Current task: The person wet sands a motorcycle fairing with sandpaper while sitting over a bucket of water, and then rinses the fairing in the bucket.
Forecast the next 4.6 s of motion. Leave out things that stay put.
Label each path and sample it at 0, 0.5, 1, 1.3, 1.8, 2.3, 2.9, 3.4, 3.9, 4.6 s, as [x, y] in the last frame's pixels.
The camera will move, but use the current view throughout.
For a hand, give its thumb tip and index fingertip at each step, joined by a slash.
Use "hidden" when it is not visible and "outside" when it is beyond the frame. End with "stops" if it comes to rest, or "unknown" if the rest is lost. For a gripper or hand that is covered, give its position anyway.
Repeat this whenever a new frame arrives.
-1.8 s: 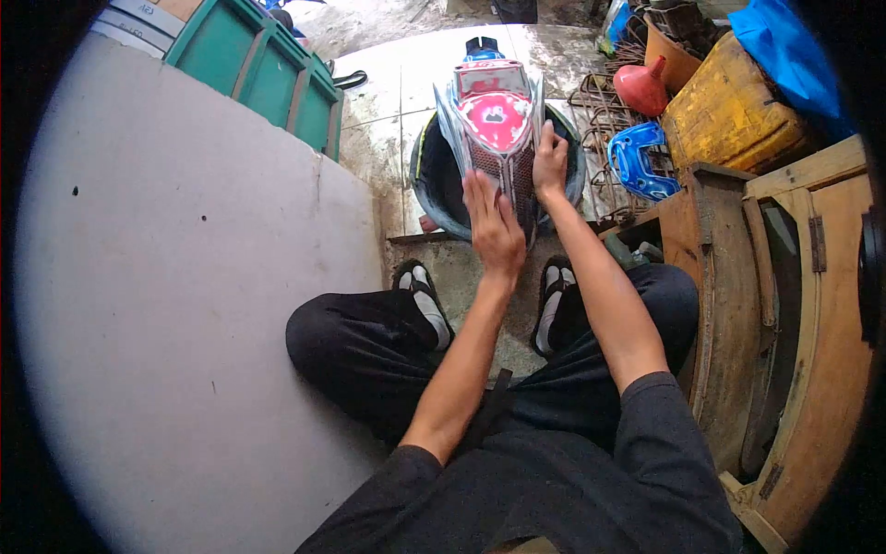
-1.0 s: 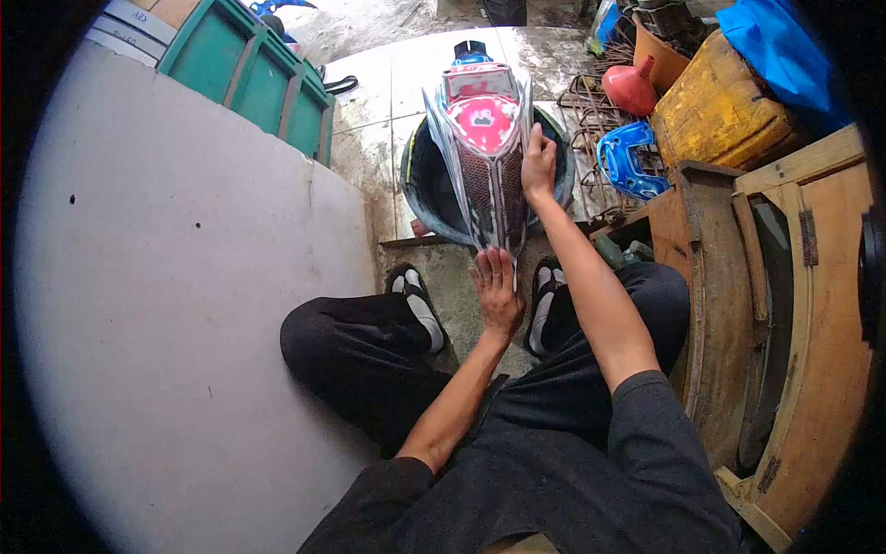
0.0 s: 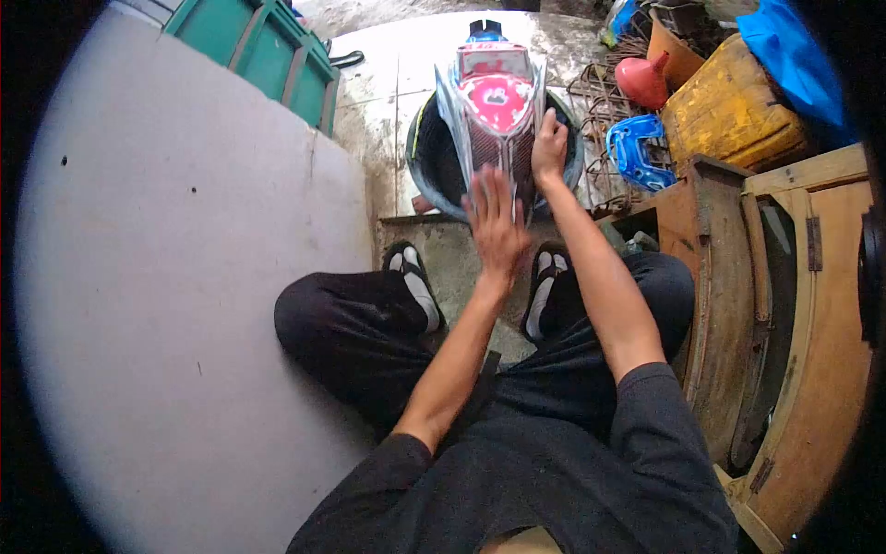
small piece of sandpaper: [492, 206] [488, 187] [494, 235] [481, 162] [495, 228] [492, 222] [488, 215] [497, 232] [486, 194] [495, 182]

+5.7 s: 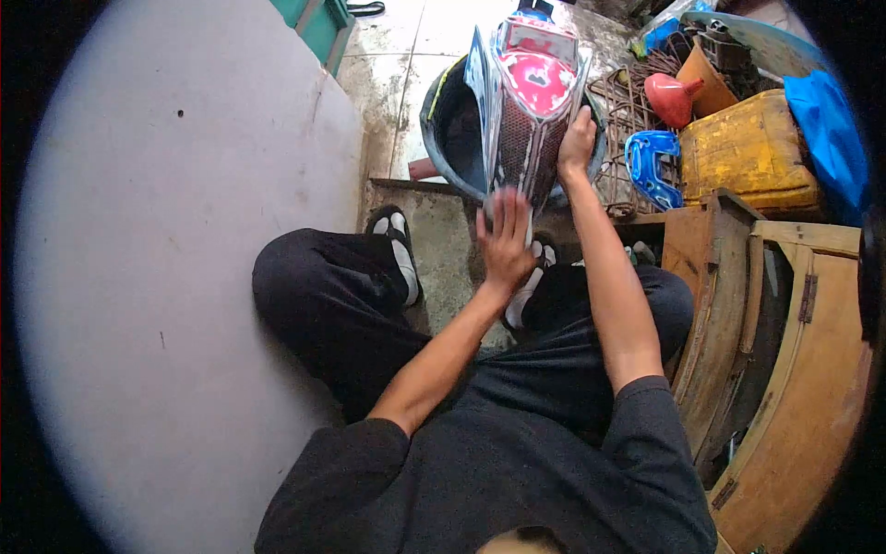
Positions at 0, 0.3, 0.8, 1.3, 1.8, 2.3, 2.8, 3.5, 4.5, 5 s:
small piece of sandpaper: [504, 197] [497, 227] [507, 160] [475, 222] [504, 215] [508, 200] [494, 173] [498, 224] [508, 185] [489, 151]
left hand: [529, 234]/[518, 199] [523, 251]/[515, 221] [535, 197]/[519, 156] [493, 246]/[478, 216] [529, 246]/[516, 212] [535, 234]/[520, 195] [527, 207]/[504, 169] [522, 242]/[505, 208] [537, 207]/[508, 175] [512, 162]/[482, 136]
right hand: [586, 105]/[572, 114] [591, 102]/[574, 114] [586, 104]/[571, 115] [587, 98]/[595, 107] [515, 101]/[545, 71] [516, 102]/[543, 75] [513, 109]/[542, 75] [516, 105]/[542, 74] [523, 106]/[546, 78] [529, 107]/[549, 85]

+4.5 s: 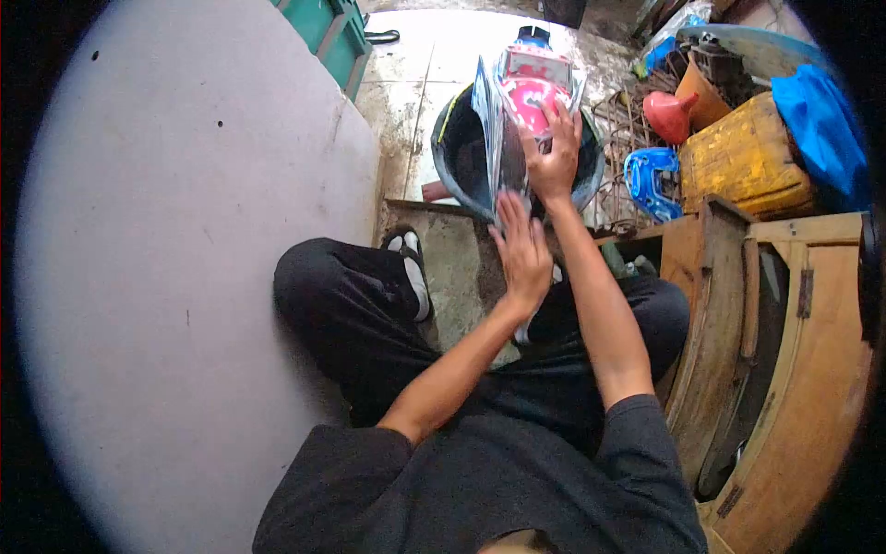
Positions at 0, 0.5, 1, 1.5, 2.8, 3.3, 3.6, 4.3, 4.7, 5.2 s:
small piece of sandpaper: [509, 202] [492, 170] [487, 159] hidden [505, 239] [508, 228] [492, 180] [493, 187] [499, 223] [498, 219]
left hand: [537, 221]/[510, 193] [514, 181]/[487, 158] [504, 163]/[480, 146] unknown

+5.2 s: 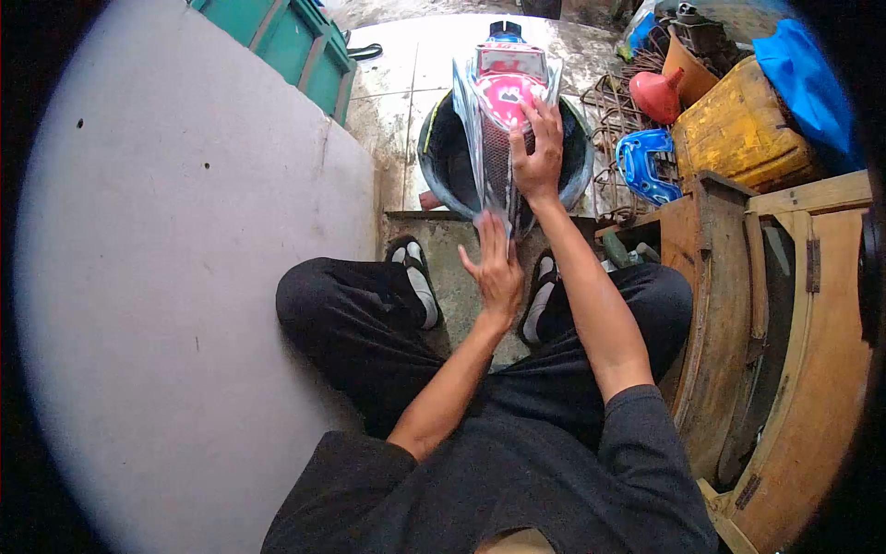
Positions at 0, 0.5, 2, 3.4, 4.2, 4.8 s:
small piece of sandpaper: [489, 222] [487, 216] [479, 188] [476, 198] [481, 202] [498, 221]
left hand: [508, 241]/[493, 214] [506, 233]/[491, 208] [491, 199]/[474, 179] [496, 207]/[481, 186] [495, 214]/[482, 190] [512, 238]/[499, 213]

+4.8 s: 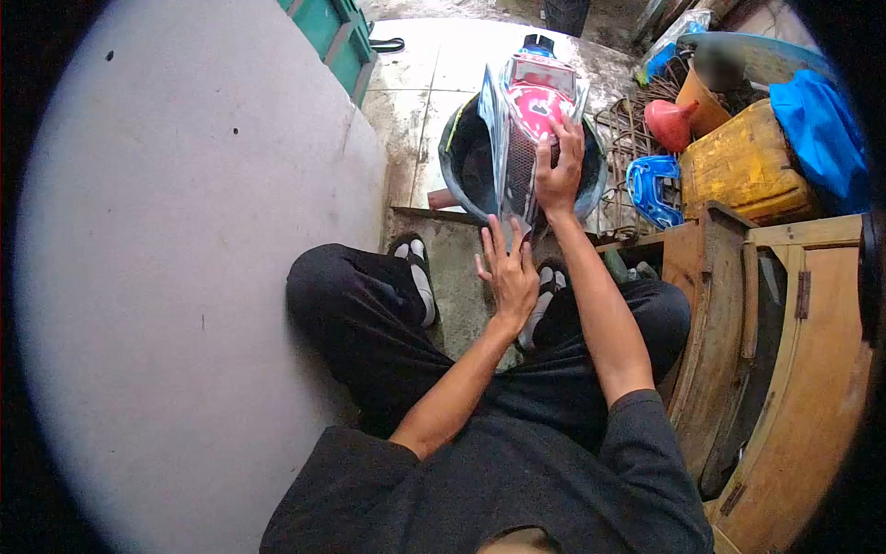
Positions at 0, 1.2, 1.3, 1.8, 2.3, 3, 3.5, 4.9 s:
small piece of sandpaper: [514, 227] [513, 232] [506, 205] [501, 187] [513, 182] [504, 177] [516, 199] [507, 184]
left hand: [526, 245]/[515, 219] [522, 239]/[512, 215] [516, 218]/[504, 196] [509, 194]/[491, 174] [519, 198]/[506, 172] [509, 191]/[500, 170] [521, 217]/[514, 191] [511, 192]/[497, 171]

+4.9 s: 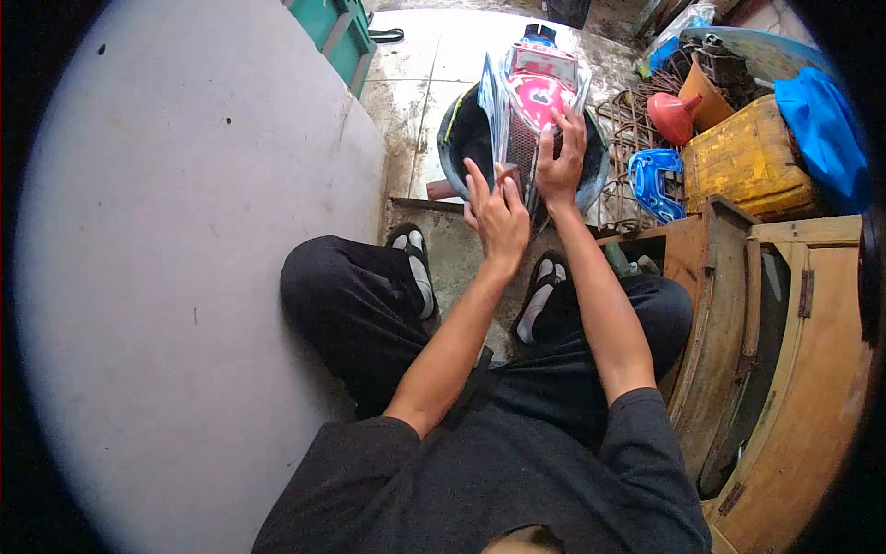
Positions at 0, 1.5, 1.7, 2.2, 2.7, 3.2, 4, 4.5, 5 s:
small piece of sandpaper: [507, 175] [493, 167] [500, 204] [494, 184] [496, 175] [505, 208] [506, 187] [504, 188] [509, 199]
left hand: [510, 182]/[497, 161] [516, 186]/[500, 161] [522, 226]/[509, 196] [516, 202]/[504, 173] [521, 198]/[507, 170] [524, 228]/[517, 197] [523, 210]/[514, 181] [523, 210]/[515, 180] [524, 222]/[516, 191]

